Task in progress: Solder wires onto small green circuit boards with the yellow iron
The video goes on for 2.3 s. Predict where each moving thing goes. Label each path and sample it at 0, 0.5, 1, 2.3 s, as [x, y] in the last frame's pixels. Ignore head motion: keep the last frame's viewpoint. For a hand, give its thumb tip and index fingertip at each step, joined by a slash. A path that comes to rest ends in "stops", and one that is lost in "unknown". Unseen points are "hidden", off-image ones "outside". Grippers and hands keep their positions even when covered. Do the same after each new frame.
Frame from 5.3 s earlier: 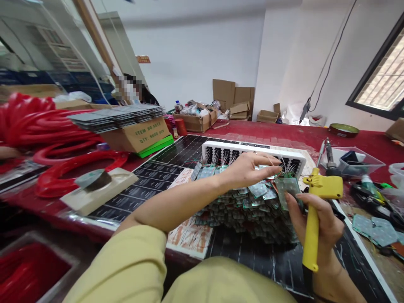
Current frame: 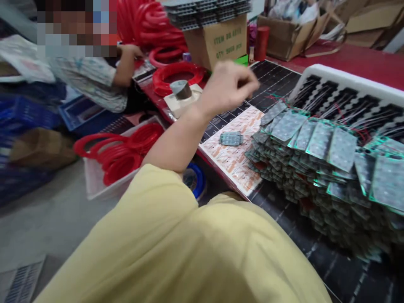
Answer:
small green circuit board: [231, 139] [231, 138] outside hidden
left hand: [254, 86]/[254, 93] [227, 141]/[223, 138] outside unknown

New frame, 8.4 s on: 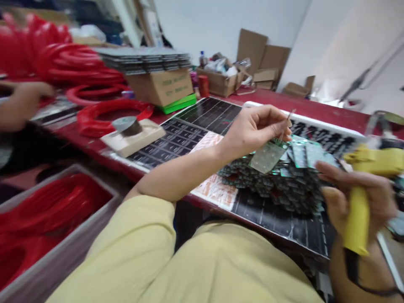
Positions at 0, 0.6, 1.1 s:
yellow soldering iron: [360, 192] outside outside
small green circuit board: [268, 157] [361, 184] [367, 183]
left hand: [300, 116]/[286, 125] outside/[371, 149] outside/[389, 137]
right hand: [313, 186]/[333, 178] [369, 186]/[397, 200] [379, 186]/[403, 198]

